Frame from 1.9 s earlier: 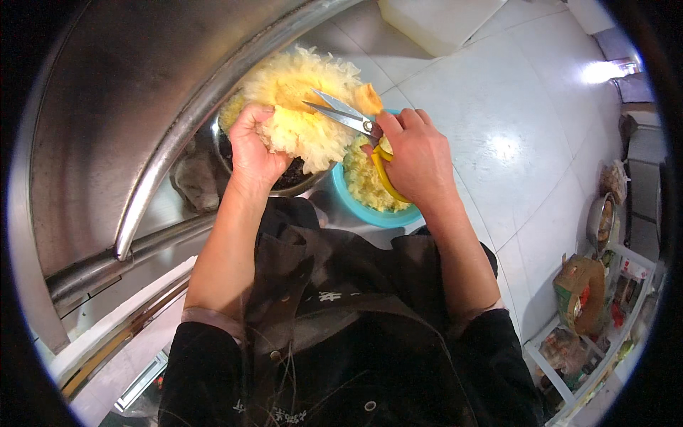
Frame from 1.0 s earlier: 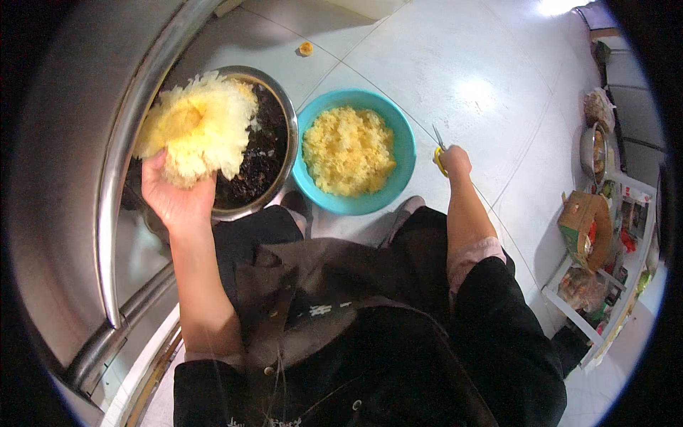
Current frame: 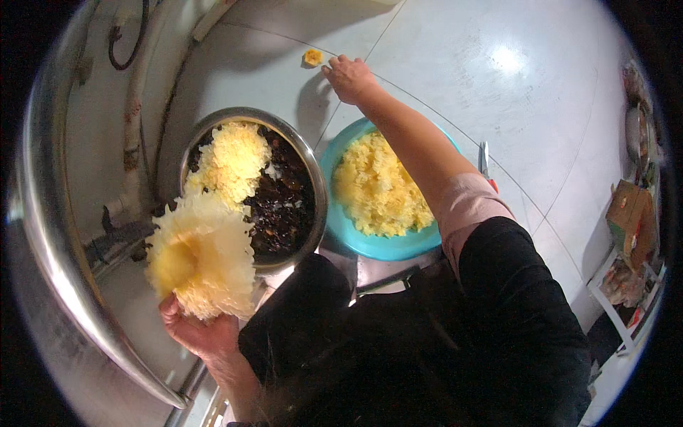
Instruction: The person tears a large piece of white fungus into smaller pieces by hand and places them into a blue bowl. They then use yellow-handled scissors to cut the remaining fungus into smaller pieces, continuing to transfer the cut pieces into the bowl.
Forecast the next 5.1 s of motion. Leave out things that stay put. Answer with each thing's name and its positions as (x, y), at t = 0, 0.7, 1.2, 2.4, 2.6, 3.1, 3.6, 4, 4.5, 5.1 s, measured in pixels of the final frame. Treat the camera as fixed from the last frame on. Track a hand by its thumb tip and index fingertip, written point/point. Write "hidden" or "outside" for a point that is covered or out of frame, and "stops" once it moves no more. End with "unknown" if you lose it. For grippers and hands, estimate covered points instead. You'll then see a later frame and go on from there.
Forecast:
large white fungus head: (201, 258) (212, 240) (216, 244) (214, 200) (214, 194) (215, 223) (256, 243) (291, 262) (312, 302) (340, 300)
scissors with yellow and red handles: (486, 171) (486, 171) (486, 171) (486, 171) (486, 171) (483, 176) (477, 177) (495, 178) (488, 318) (443, 307)
small orange-yellow fungus stem piece: (312, 58) hidden hidden (602, 276) hidden hidden hidden hidden hidden hidden
left hand: (187, 295)/(182, 271) (181, 280)/(188, 248) (180, 281)/(188, 251) (186, 232)/(184, 209) (178, 225)/(187, 199) (177, 264)/(184, 222) (204, 290)/(214, 247) (233, 295)/(248, 241) (218, 297)/(267, 248) (271, 281)/(331, 242)
right hand: (336, 82)/(328, 71) (318, 81)/(312, 70) (352, 85)/(352, 76) (608, 268)/(604, 265) (628, 262)/(622, 258) (477, 206)/(480, 198) (473, 192)/(481, 180) (494, 199)/(504, 182) (452, 353)/(446, 323) (419, 344)/(426, 307)

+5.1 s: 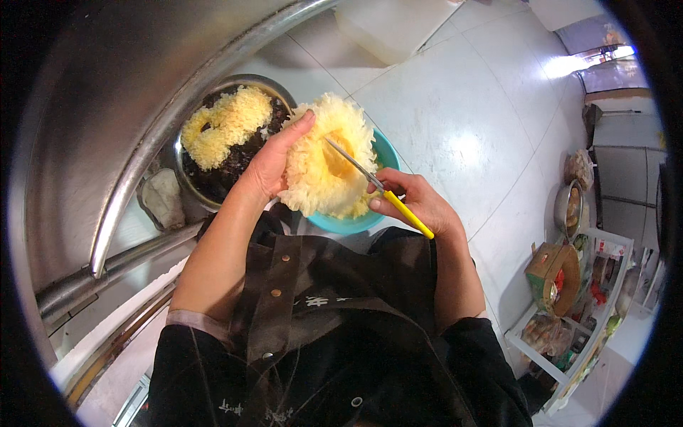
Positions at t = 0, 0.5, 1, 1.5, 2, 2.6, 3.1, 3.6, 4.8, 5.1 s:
large white fungus head: (327, 156) (334, 159) (328, 154) (329, 156) (322, 147) (320, 150) (316, 141) (315, 150) stops
left hand: (310, 111)/(335, 122) (318, 118)/(338, 126) (304, 119)/(322, 121) (311, 125)/(327, 128) (293, 119)/(309, 116) (298, 129)/(310, 124) (283, 116)/(297, 109) (295, 121)/(308, 120) (303, 126)/(314, 126) (304, 125)/(315, 128)
right hand: (369, 202)/(372, 191) (366, 196)/(364, 200) (364, 201)/(363, 202) (368, 187)/(369, 203) (372, 187)/(361, 198) (375, 176)/(362, 208) (368, 200)/(373, 192) (378, 198)/(395, 176) (384, 208)/(396, 186) (383, 208)/(393, 187)

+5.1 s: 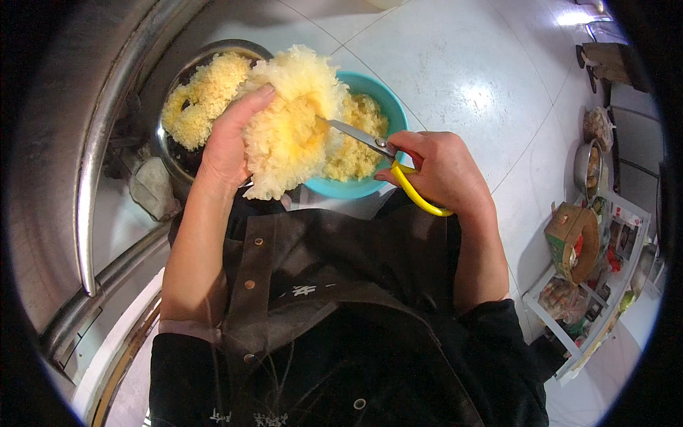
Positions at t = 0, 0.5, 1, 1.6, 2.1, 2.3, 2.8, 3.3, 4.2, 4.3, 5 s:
large white fungus head: (291, 121) (280, 108) (282, 110) (285, 114) (280, 108) (280, 109) (271, 115) (258, 105) (272, 94) stops
scissors with yellow and red handles: (391, 156) (391, 157) (394, 155) (389, 162) (390, 166) (391, 170) (371, 173) (364, 166) (403, 175) (402, 174) (396, 174)
left hand: (266, 87)/(288, 87) (243, 79)/(268, 71) (247, 80)/(271, 74) (250, 81)/(279, 78) (242, 77)/(267, 69) (245, 79)/(272, 70) (232, 90)/(251, 81) (214, 91)/(244, 79) (229, 95)/(243, 78) (229, 96)/(242, 78) (240, 100)/(256, 75)
right hand: (382, 178)/(394, 149) (383, 180)/(394, 152) (387, 179)/(397, 148) (382, 179)/(388, 151) (376, 187)/(384, 164) (375, 188)/(387, 171) (355, 189)/(369, 171) (349, 183)/(367, 163) (385, 199)/(395, 178) (386, 200)/(393, 179) (380, 195)/(389, 185)

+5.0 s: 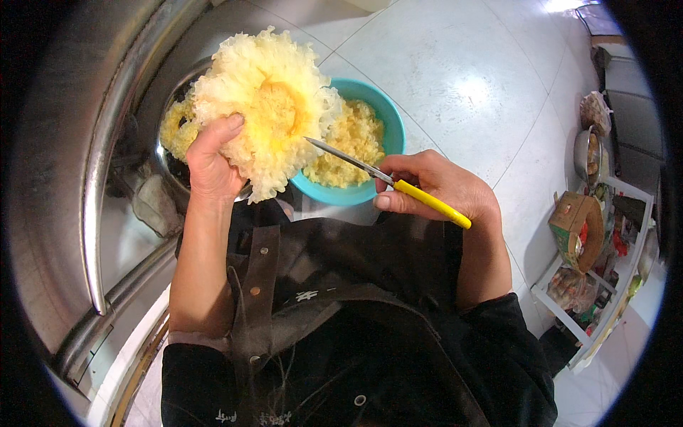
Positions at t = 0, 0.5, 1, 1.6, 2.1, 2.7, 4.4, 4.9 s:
large white fungus head: (266, 110) (277, 115) (257, 101) (268, 108) (258, 98) (262, 99) (310, 134) (324, 139)
scissors with yellow and red handles: (392, 181) (382, 178) (390, 181) (375, 179) (377, 189) (370, 182) (384, 188) (402, 187)
left hand: (233, 119)/(248, 92) (242, 122)/(258, 94) (213, 113)/(229, 90) (226, 117)/(244, 93) (214, 118)/(232, 89) (229, 117)/(241, 91) (273, 117)/(291, 109) (292, 113)/(308, 112)
right hand: (376, 204)/(386, 192) (362, 194)/(377, 188) (374, 193)/(380, 198) (351, 189)/(359, 189) (367, 186)/(366, 211) (354, 179)/(361, 207) (366, 216)/(369, 183) (388, 214)/(390, 189)

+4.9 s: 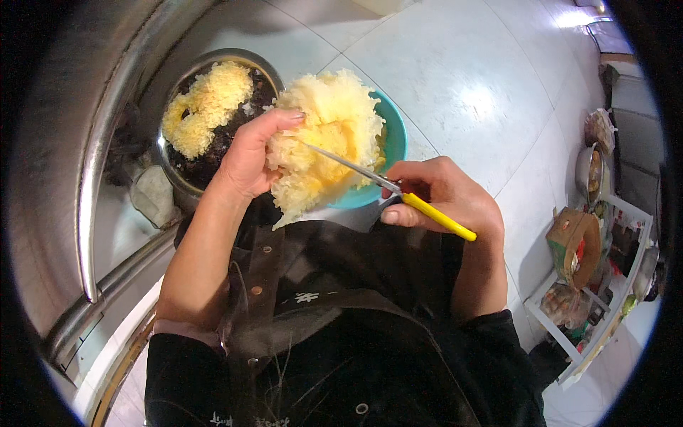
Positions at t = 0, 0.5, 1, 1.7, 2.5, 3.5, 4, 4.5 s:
large white fungus head: (324, 141) (324, 140) (323, 143) (319, 144) (277, 108) (314, 134) (336, 130) (332, 120)
scissors with yellow and red handles: (400, 193) (411, 193) (405, 184) (397, 181) (366, 173) (358, 189) (358, 189) hidden
left hand: (293, 113)/(311, 112) (293, 109)/(311, 110) (297, 107)/(317, 111) (300, 132)/(313, 122) (234, 89)/(249, 75) (277, 100)/(297, 94) (290, 81)/(330, 95) (273, 95)/(303, 97)
right hand: (383, 220)/(388, 195) (398, 220)/(389, 186) (387, 209)/(389, 182) (380, 199)/(386, 187) (365, 176)/(370, 175) (354, 101)/(345, 99) (375, 115)/(352, 111) (352, 133)/(338, 117)

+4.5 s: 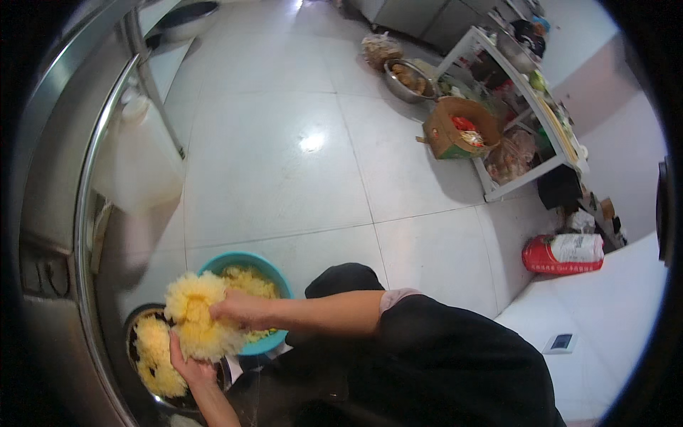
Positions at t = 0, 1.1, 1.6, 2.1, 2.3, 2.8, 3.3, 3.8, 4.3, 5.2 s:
large white fungus head: (203, 315) (205, 341) (225, 342) (229, 354) (234, 355) (229, 350) (234, 351) (228, 357) (233, 357) (225, 355)
small white fungus piece: hidden hidden hidden hidden hidden (223, 305) (225, 310) (216, 290) hidden hidden
left hand: (169, 332)/(183, 316) (176, 353)/(185, 331) (197, 353)/(203, 325) (209, 355)/(208, 316) (215, 358)/(214, 318) (205, 358)/(203, 309) (214, 357)/(210, 321) (209, 362)/(207, 327) (214, 356)/(212, 321) (198, 353)/(200, 324)
right hand: (212, 315)/(202, 311) (222, 350)/(247, 339) (224, 321)/(200, 295) (231, 329)/(215, 320) (235, 331)/(221, 321) (225, 314)/(221, 309) (228, 320)/(223, 313) (211, 286)/(211, 281) (231, 334)/(219, 328) (233, 341)/(214, 321)

